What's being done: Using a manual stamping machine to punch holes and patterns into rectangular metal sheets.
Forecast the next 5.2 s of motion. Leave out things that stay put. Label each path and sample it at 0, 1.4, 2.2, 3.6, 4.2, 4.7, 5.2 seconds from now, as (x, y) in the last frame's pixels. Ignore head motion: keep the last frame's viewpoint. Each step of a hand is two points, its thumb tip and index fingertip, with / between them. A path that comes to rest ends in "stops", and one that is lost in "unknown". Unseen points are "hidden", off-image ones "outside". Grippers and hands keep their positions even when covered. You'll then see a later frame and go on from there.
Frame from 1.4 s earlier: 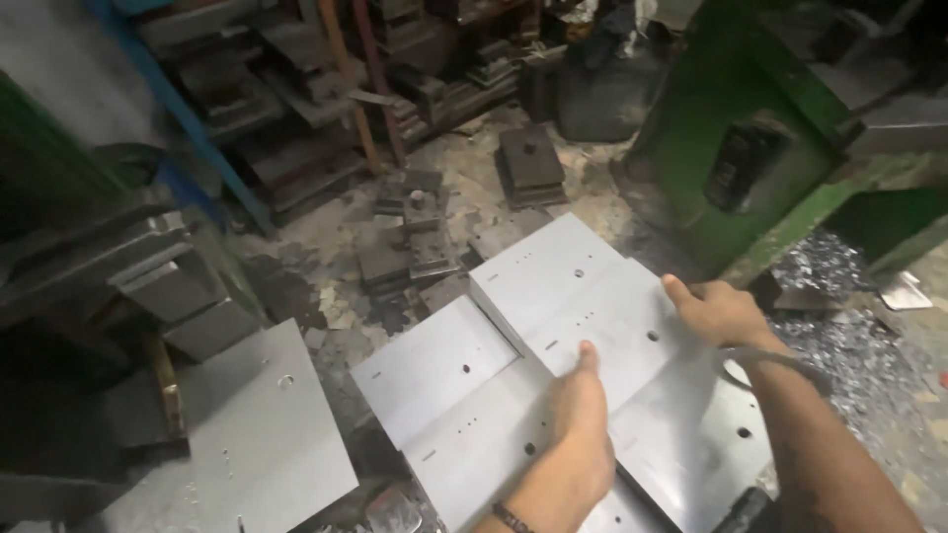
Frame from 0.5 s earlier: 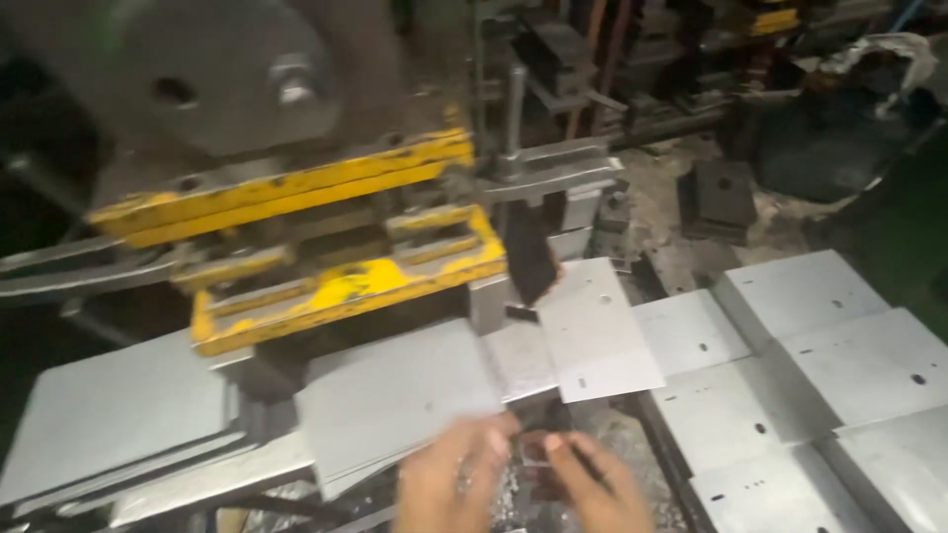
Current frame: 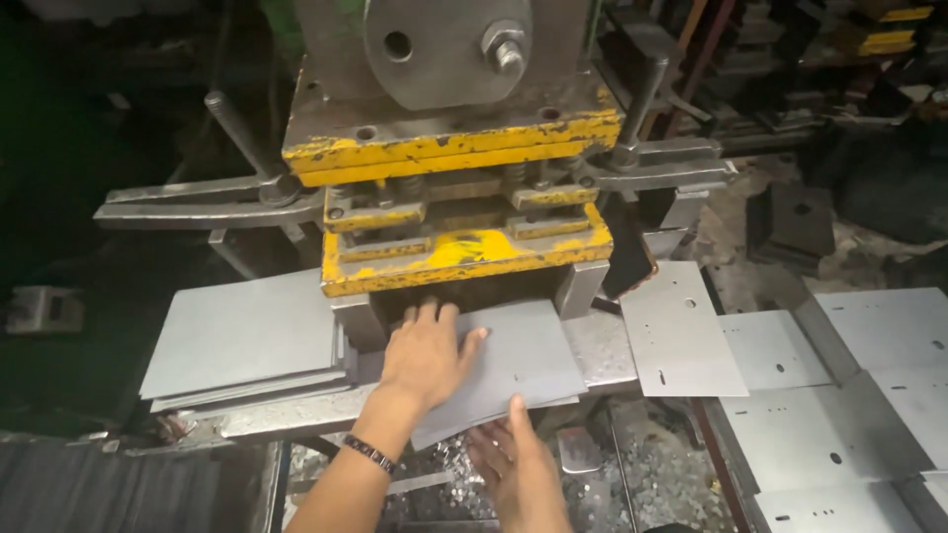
stack of punched metal sheets: (496, 367) (479, 332) (476, 301) (472, 295) (472, 295) (476, 326) outside
left hand: (480, 333)/(449, 320) (464, 362)/(449, 321) (463, 329)/(430, 266) (465, 327)/(434, 282) (467, 334)/(441, 293) (474, 377)/(443, 359) (894, 516)/(844, 485)
right hand: (519, 403)/(494, 414) (480, 367)/(487, 328) (504, 326)/(501, 283) (483, 328)/(494, 295) (482, 336)/(491, 293) (511, 358)/(515, 336) (946, 487)/(889, 489)

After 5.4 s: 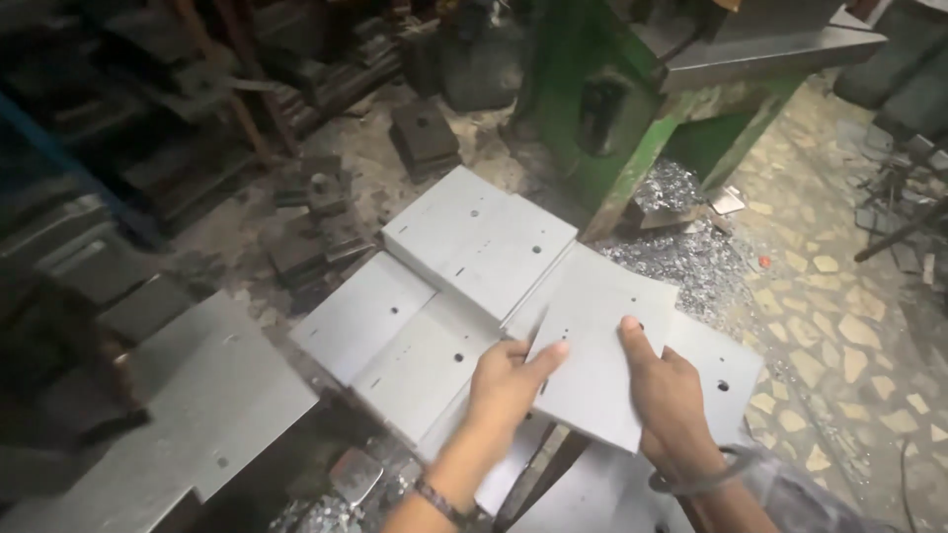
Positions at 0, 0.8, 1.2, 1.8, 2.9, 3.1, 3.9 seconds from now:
stack of punched metal sheets: (600, 343) (593, 320) (590, 313) (581, 323) (582, 346) stops
left hand: (562, 350)/(543, 352) (554, 338)/(561, 336) (560, 350)/(560, 349) (556, 355)/(562, 351) unknown
right hand: (627, 326)/(612, 342) (621, 314)/(619, 353) (640, 247)/(658, 264) (623, 265)/(646, 273) (635, 284)/(630, 292) (620, 309)/(627, 323) (384, 493)/(394, 481)

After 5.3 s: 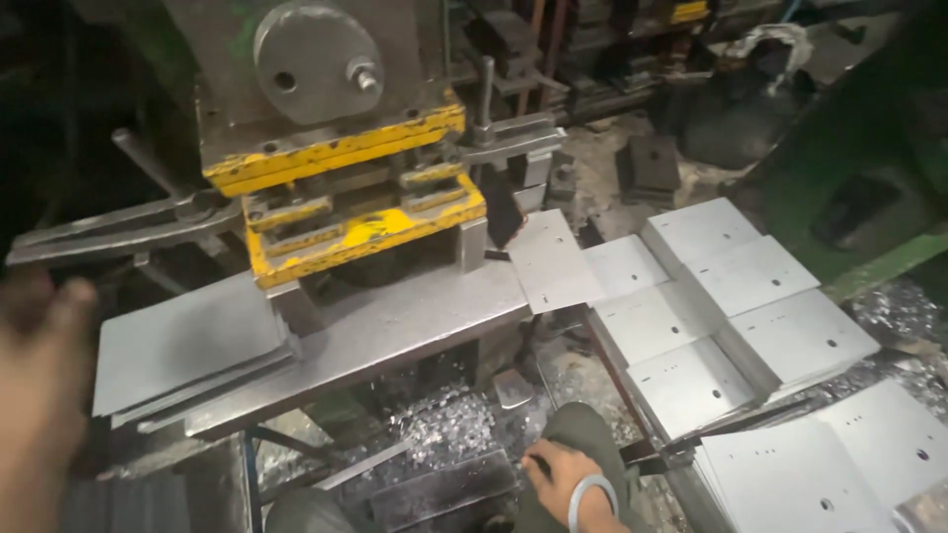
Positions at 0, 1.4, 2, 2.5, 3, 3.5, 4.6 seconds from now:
rectangular grey metal sheet: (190, 338) (356, 236) (361, 217) (364, 214) (365, 215) (367, 218) (388, 278)
left hand: (114, 312)/(56, 319) (275, 288)/(295, 281) (287, 386)/(204, 323) (282, 375)/(207, 323) stops
right hand: (526, 460)/(529, 451) (374, 264)/(367, 272) (357, 219)/(358, 226) (361, 215)/(362, 226) (363, 216)/(360, 225) (361, 216)/(358, 225) (403, 324)/(399, 334)

